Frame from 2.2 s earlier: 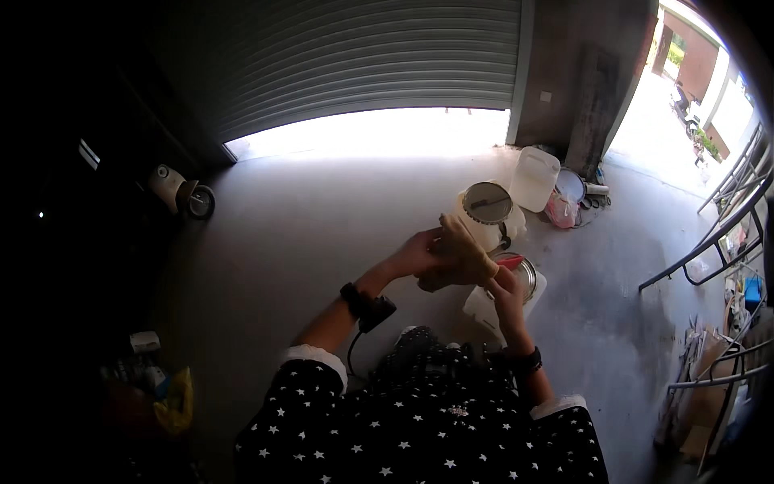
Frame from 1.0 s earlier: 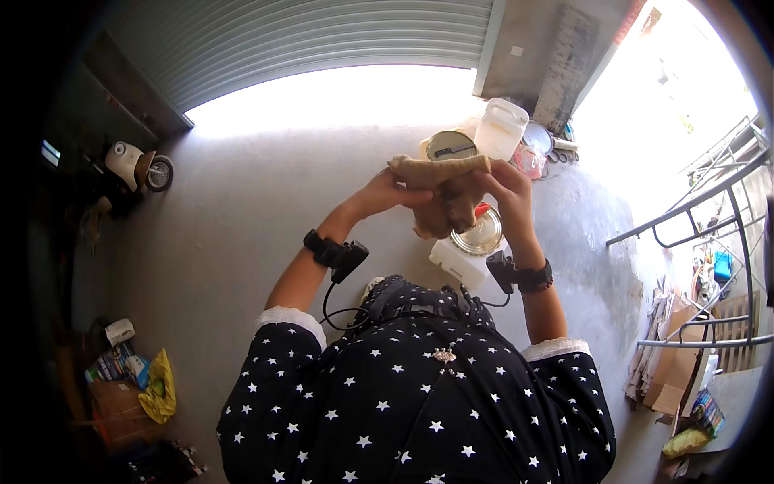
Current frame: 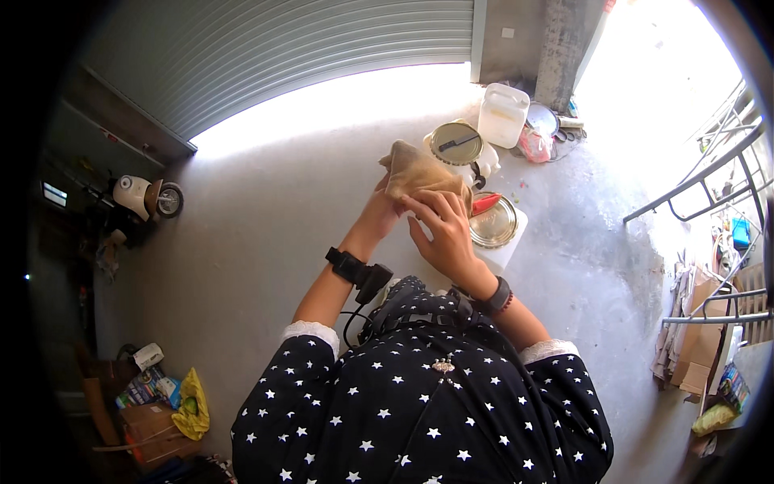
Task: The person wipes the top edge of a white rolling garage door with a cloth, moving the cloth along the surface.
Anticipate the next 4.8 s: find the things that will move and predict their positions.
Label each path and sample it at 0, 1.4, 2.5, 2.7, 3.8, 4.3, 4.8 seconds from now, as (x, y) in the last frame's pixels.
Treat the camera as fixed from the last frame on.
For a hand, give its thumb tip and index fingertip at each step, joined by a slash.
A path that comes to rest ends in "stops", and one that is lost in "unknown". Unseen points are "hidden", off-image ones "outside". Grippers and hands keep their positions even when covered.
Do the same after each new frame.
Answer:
tan cleaning cloth: (423, 177) (421, 197) (436, 199) (431, 207) (367, 149) (356, 138) (321, 135)
left hand: (405, 176)/(415, 164) (405, 165)/(417, 159) (419, 177)/(436, 170) (420, 211)/(433, 181) (333, 143)/(348, 138) (322, 140)/(340, 126) (278, 137)/(300, 126)
right hand: (414, 220)/(408, 200) (468, 191)/(483, 177) (444, 198)/(435, 186) (440, 198)/(435, 186) (430, 182)/(432, 164) (393, 171)/(399, 145) (362, 148)/(363, 114)

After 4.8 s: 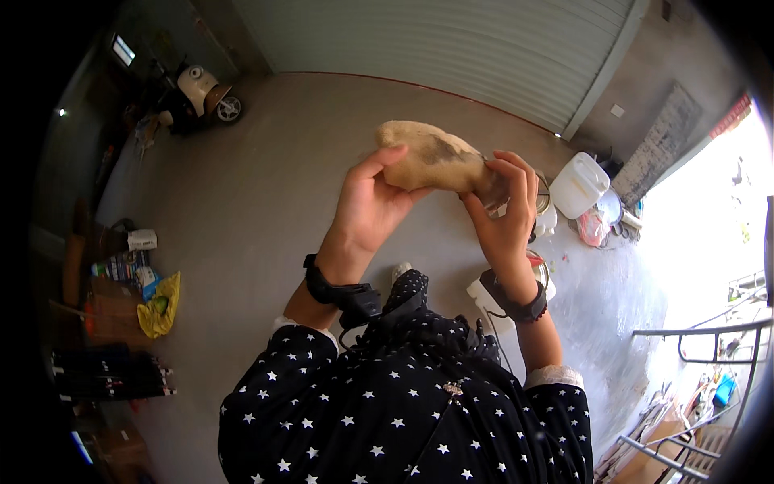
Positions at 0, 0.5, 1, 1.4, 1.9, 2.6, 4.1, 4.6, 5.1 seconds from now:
tan cleaning cloth: (438, 160) (370, 55) (397, 22) outside outside outside outside hidden outside
left hand: (395, 139)/(419, 135) (345, 51)/(363, 51) (379, 15)/(391, 19) outside outside outside outside unknown
right hand: (469, 193)/(492, 163) (387, 84)/(387, 64) (424, 35)/(425, 30) (486, 14)/(488, 12) (549, 32)/(551, 33) (612, 73)/(611, 73) outside unknown

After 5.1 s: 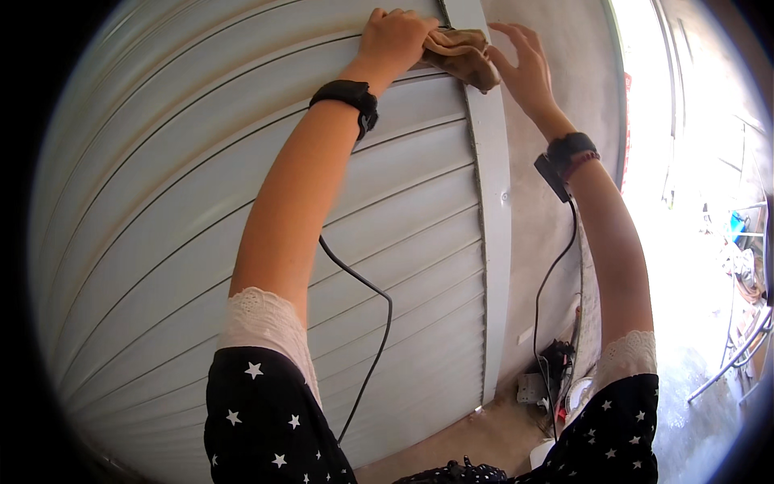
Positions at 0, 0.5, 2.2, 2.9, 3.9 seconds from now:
left hand: (420, 37)/(428, 30) (441, 33)/(438, 29) (437, 39)/(437, 28) (439, 35)/(437, 31) (429, 32)/(431, 29)
right hand: (487, 53)/(493, 33) (479, 107)/(487, 99) (644, 190)/(648, 199) (668, 186)/(663, 159) (506, 114)/(514, 58)

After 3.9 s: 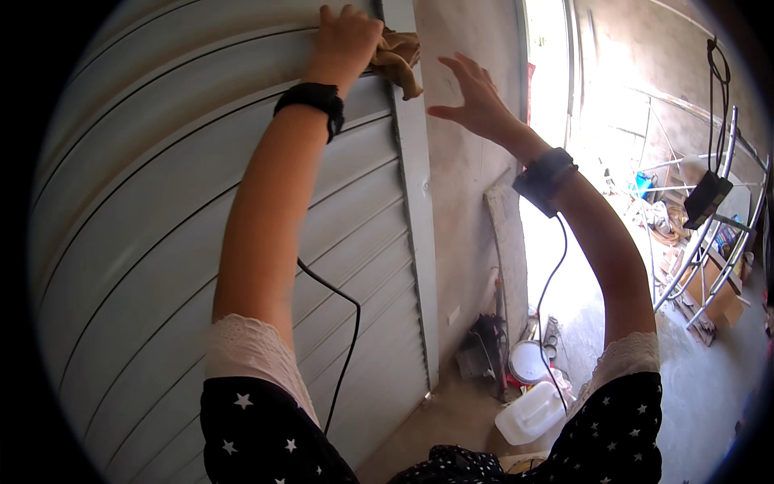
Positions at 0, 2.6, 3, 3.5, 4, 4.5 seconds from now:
tan cleaning cloth: (397, 59) hidden hidden (389, 65) (363, 66) (377, 83)
right hand: (432, 108)/(442, 59) (380, 393)/(368, 394) (354, 116)/(350, 99) (432, 83)/(428, 68) (398, 85)/(394, 78) (371, 86)/(368, 73)

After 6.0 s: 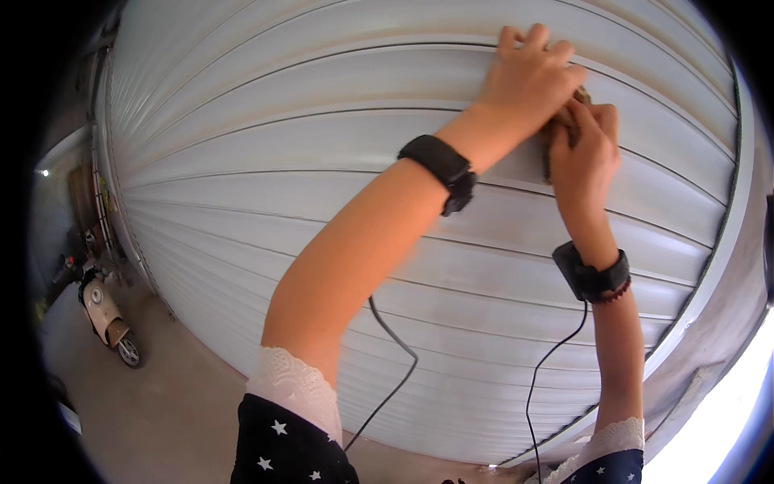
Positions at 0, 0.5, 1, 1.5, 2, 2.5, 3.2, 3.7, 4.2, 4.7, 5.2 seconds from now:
tan cleaning cloth: (566, 119) (454, 86) (406, 57) (273, 71) (237, 99) (227, 102) (196, 125) (182, 132) (170, 136) (154, 147) (143, 156)
left hand: (565, 83)/(563, 85) (451, 60)/(455, 55) (401, 37)/(405, 37) (266, 62)/(271, 57) (228, 99)/(229, 95) (222, 102)/(222, 99) (190, 122)/(193, 117) (181, 129)/(181, 129) (168, 133)/(167, 132) (151, 146)/(150, 144) (143, 156)/(142, 155)
right hand: (561, 124)/(564, 101) (454, 98)/(454, 88) (412, 74)/(410, 71) (277, 87)/(276, 81) (230, 116)/(230, 109) (227, 121)/(225, 112) (201, 136)/(198, 134) (182, 144)/(180, 141) (172, 145)/(171, 142) (153, 156)/(152, 154) (144, 165)/(143, 161)

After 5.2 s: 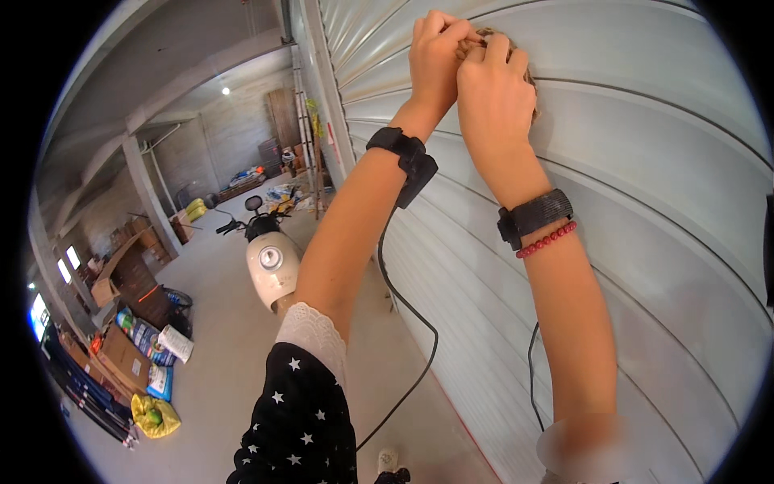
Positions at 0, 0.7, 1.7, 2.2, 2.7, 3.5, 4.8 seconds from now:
tan cleaning cloth: (486, 46) (410, 66) (359, 86) (354, 89) (353, 91) (361, 97) (368, 132)
left hand: (480, 48)/(479, 44) (406, 63)/(405, 61) (360, 85)/(360, 83) (354, 87)/(353, 86) (352, 85)/(353, 85) (349, 89)/(351, 85) (358, 120)/(363, 119)
right hand: (485, 76)/(486, 62) (413, 81)/(410, 74) (359, 92)/(361, 87) (355, 96)/(356, 92) (354, 95)/(354, 93) (356, 92)/(363, 91) (369, 125)/(371, 126)

